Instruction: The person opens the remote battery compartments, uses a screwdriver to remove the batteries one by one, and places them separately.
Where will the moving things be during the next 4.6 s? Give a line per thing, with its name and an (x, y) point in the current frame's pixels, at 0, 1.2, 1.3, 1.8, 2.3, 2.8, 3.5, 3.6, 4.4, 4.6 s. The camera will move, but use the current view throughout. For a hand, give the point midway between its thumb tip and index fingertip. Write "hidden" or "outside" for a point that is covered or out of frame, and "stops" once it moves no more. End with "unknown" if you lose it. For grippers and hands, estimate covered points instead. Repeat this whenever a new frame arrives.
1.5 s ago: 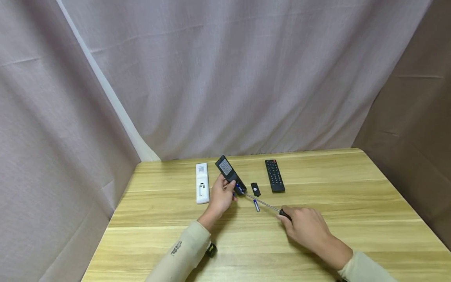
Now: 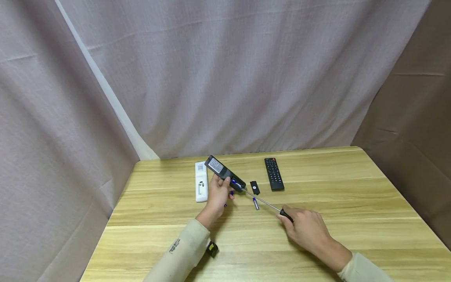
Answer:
black remote with white label: (225, 174) (222, 176) (222, 176) (223, 174) (222, 174) (224, 175) (223, 175) (223, 176) (233, 176) (234, 177)
black and yellow screwdriver: (273, 208) (273, 207) (273, 207) (274, 208) (273, 208) (280, 207) (279, 205) (280, 204) (286, 203) (288, 203)
blue and silver battery: (237, 183) (235, 181) (235, 181) (236, 182) (235, 181) (250, 175) stops
right hand: (286, 210) (285, 212) (285, 212) (286, 218) (285, 217) (289, 214) (291, 212) (292, 211) (299, 211) (300, 211)

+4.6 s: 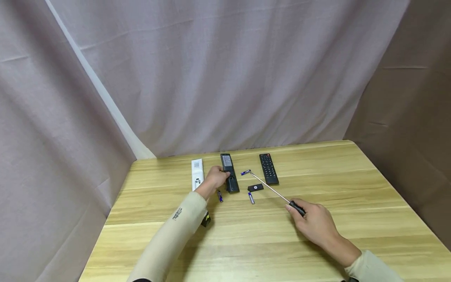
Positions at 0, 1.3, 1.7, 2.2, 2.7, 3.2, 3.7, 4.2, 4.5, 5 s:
black and yellow screwdriver: (282, 197) (279, 193) (281, 191) (296, 183) (313, 181) (313, 178) (317, 173) stops
left hand: (236, 172) (237, 171) (229, 186) (214, 192) (212, 193) (214, 192) stops
right hand: (294, 204) (292, 201) (294, 199) (309, 191) (326, 189) (324, 189) (325, 182) (325, 181) (327, 175) (306, 187)

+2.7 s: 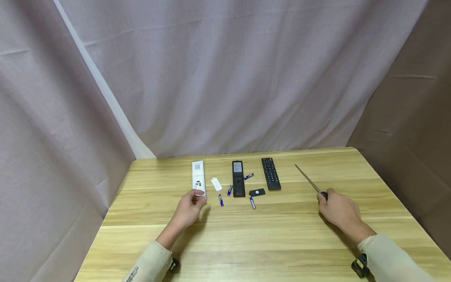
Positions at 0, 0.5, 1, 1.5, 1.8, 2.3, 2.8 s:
black and yellow screwdriver: (316, 188) (316, 185) (321, 179) stops
left hand: (213, 196) (215, 195) (217, 195) (219, 197) (218, 197) (218, 196) (251, 193)
right hand: (329, 196) (327, 197) (328, 189) (328, 188) (330, 182) (310, 194) (307, 196)

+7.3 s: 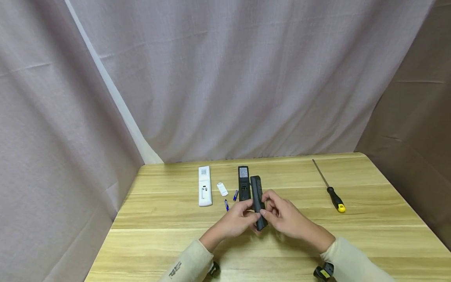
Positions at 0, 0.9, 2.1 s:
black remote with red power button: (259, 203) (262, 203) (246, 197)
plain black battery cover: (261, 220) (266, 220) (293, 204)
left hand: (270, 210) (275, 210) (258, 201)
right hand: (268, 207) (273, 205) (300, 204)

